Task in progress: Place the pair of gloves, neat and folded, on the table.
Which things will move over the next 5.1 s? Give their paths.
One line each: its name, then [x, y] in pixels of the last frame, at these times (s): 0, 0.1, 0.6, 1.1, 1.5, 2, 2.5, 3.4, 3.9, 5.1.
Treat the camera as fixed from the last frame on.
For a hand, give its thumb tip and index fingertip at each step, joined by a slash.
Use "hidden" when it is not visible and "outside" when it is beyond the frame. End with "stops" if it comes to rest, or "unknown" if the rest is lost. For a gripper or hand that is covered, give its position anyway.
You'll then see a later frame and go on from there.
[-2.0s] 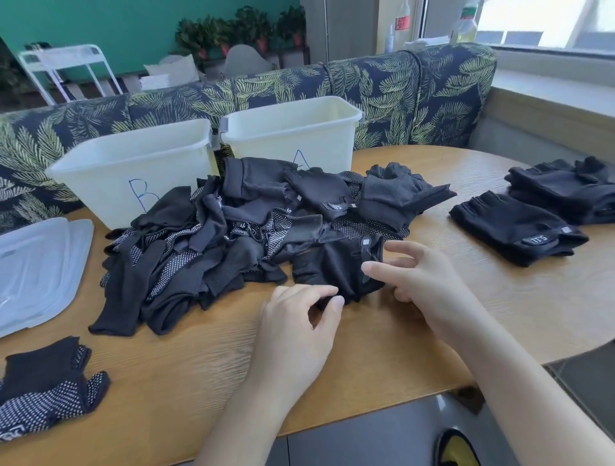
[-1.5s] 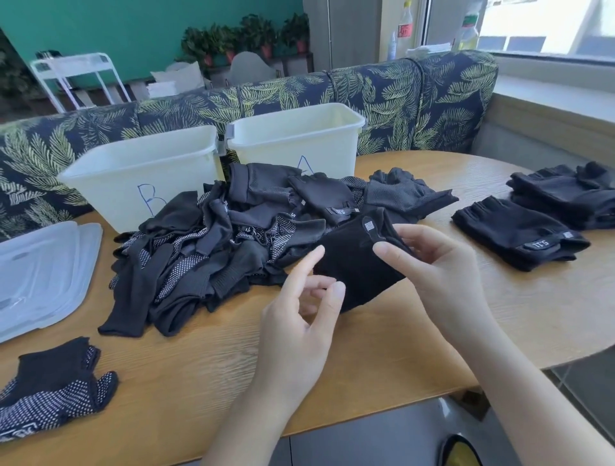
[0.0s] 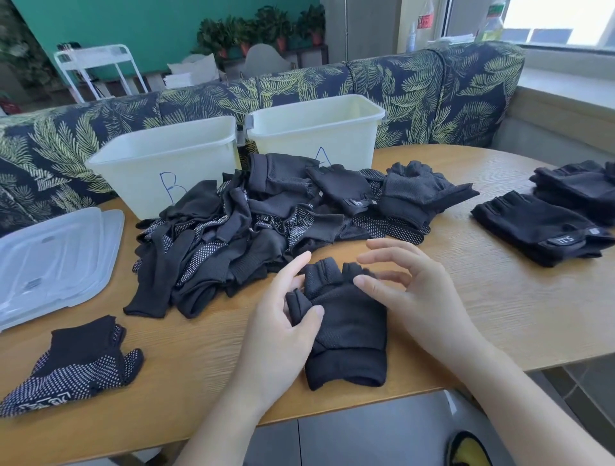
black fingerless glove: [408, 196] [408, 196] [408, 196] [408, 196] [408, 196] [408, 196] [410, 188] [373, 247] [391, 235] [350, 260]
left hand: [317, 307]/[311, 253] [315, 305]/[304, 253] [307, 325]/[308, 317] [309, 291]/[306, 270] [335, 259]/[329, 228] [362, 263]/[359, 238] [355, 261]/[354, 237] [347, 231]/[360, 228] [364, 224]/[412, 208] [328, 261]/[329, 238]
right hand: [358, 282]/[359, 265] [359, 285]/[359, 271] [328, 331]/[328, 289] [337, 296]/[338, 274] [385, 231]/[390, 214] [390, 243]/[395, 220] [399, 223]/[412, 191] [376, 259]/[381, 272] [397, 226]/[401, 236] [375, 242]/[374, 251]

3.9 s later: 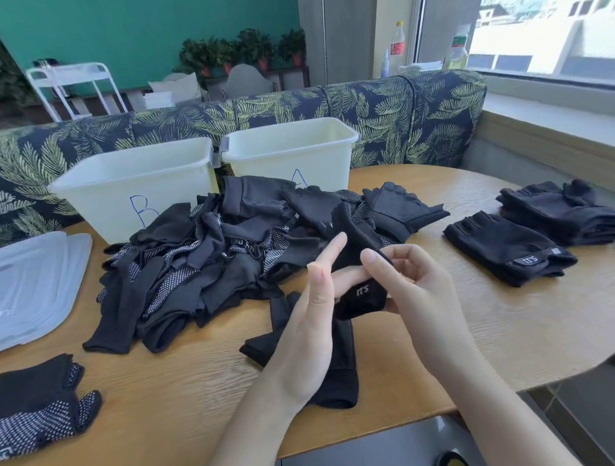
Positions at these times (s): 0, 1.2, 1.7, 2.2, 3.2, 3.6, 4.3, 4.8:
black fingerless glove: [337, 354] [337, 354] [337, 354] [337, 354] [337, 354] [337, 354] outside [338, 464]
black fingerless glove: [360, 264] [321, 290] [305, 308] [312, 339] [298, 340] [293, 370] [305, 408] [321, 395]
left hand: [328, 259]/[379, 239] [298, 291]/[300, 267] [295, 317]/[287, 277] [302, 341]/[279, 295] [243, 344]/[256, 326] [291, 432]/[288, 381] [290, 428]/[277, 379] [307, 416]/[288, 362]
right hand: [368, 253]/[372, 262] [345, 271]/[345, 280] [329, 313]/[325, 274] [330, 345]/[330, 306] [298, 381]/[300, 327] [304, 406]/[297, 357] [347, 435]/[338, 385] [345, 374]/[339, 352]

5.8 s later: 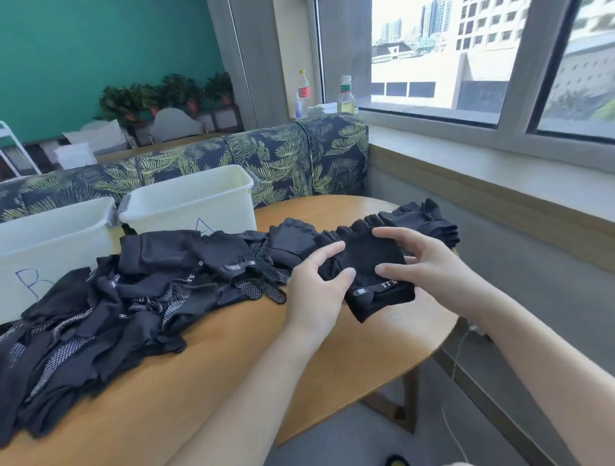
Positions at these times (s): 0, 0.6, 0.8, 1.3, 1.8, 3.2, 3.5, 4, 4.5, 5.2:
black fingerless glove: [366, 264] [379, 251] stops
black fingerless glove: [291, 242] [291, 242] [291, 242] [291, 242] [292, 242] [293, 247] [290, 246] [283, 255] [276, 262] [263, 271]
left hand: [354, 269]/[345, 240] [372, 251]/[359, 243] [369, 254]/[361, 247] [317, 288]/[306, 273] [245, 298]/[241, 287] [282, 274]/[268, 252] [277, 255]/[274, 243] [267, 256]/[280, 258] [256, 260]/[261, 252] [241, 266]/[247, 262]
right hand: [378, 271]/[372, 232] [389, 248]/[391, 249] [389, 253]/[388, 265] [342, 270]/[340, 269] [283, 269]/[295, 256] [295, 258]/[299, 260] [283, 270]/[287, 270] [268, 289]/[269, 286] [300, 257]/[302, 241] [275, 262]/[286, 243]

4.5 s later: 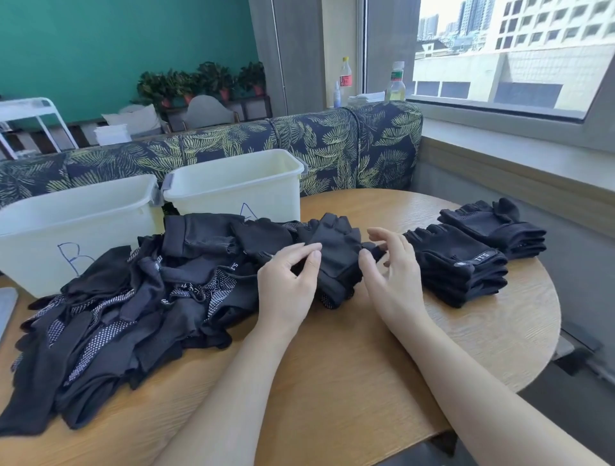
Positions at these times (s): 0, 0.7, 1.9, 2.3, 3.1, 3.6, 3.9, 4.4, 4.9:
black fingerless glove: [333, 256] [319, 264] [290, 233] [285, 231] [267, 390] [262, 398] [271, 434] stops
left hand: [316, 251]/[321, 243] [298, 257]/[304, 252] [268, 230]/[265, 211] [252, 224]/[247, 205] [256, 375]/[246, 341] [278, 400]/[270, 350] [283, 394]/[273, 348] [286, 389]/[274, 348] [287, 389]/[276, 346]
right hand: [365, 252]/[365, 234] [337, 255]/[345, 235] [307, 305]/[311, 272] [311, 294]/[319, 267] [288, 365]/[293, 326] [297, 316]/[302, 304] [293, 296]/[303, 272] [304, 278]/[306, 277] [337, 239]/[334, 237]

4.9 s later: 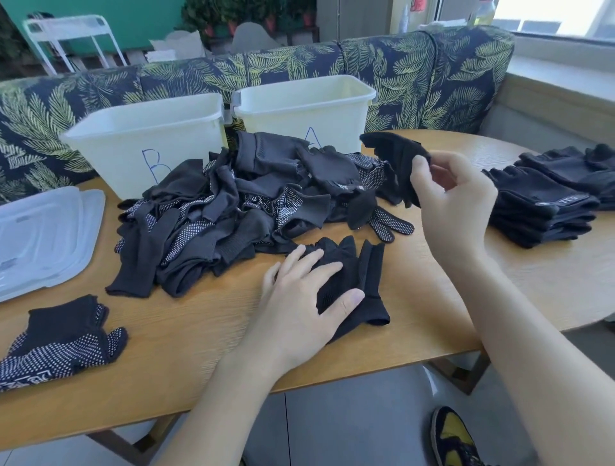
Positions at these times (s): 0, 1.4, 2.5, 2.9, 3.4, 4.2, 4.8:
black fingerless glove: [401, 166] [344, 269] [320, 238] [338, 251] [339, 255] [340, 280] [346, 302]
left hand: [361, 287]/[344, 257] [325, 269]/[315, 236] [309, 255]/[279, 198] [311, 270]/[305, 220] [311, 278]/[305, 227] [315, 291]/[312, 249] [368, 398]/[362, 316]
right hand: [423, 159]/[417, 158] [374, 239]/[368, 242] [361, 223]/[352, 217] [389, 230]/[384, 213] [375, 239]/[374, 228] [354, 295]/[362, 252] [391, 317]/[389, 303]

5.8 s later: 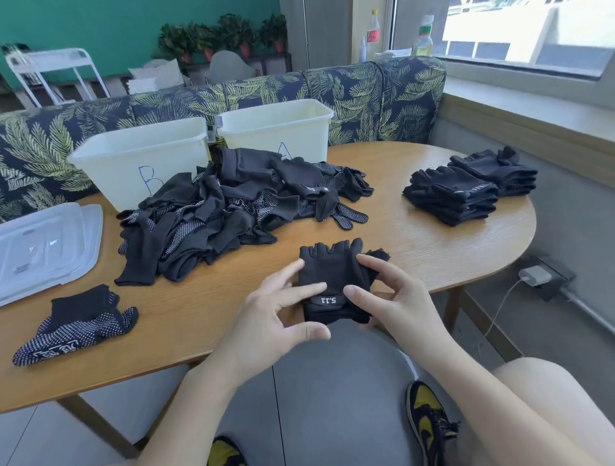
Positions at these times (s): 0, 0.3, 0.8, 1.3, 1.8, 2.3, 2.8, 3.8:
black fingerless glove: [336, 315] [336, 306] [364, 278] [442, 204] hidden hidden hidden hidden
black fingerless glove: [335, 275] [340, 262] [370, 223] [455, 153] [508, 139] [498, 156] [487, 154] [487, 154]
left hand: [332, 331]/[328, 284] [320, 262]/[334, 258] [367, 226]/[369, 199] [456, 153]/[446, 128] [503, 137]/[487, 123] [487, 144]/[477, 146] [375, 173]/[373, 169] [325, 191]/[321, 188]
right hand: [347, 290]/[355, 256] [354, 279]/[362, 240] [389, 246]/[398, 206] [480, 163]/[487, 134] [529, 131]/[533, 118] [518, 144]/[520, 142] [398, 176]/[394, 178] [339, 199]/[337, 196]

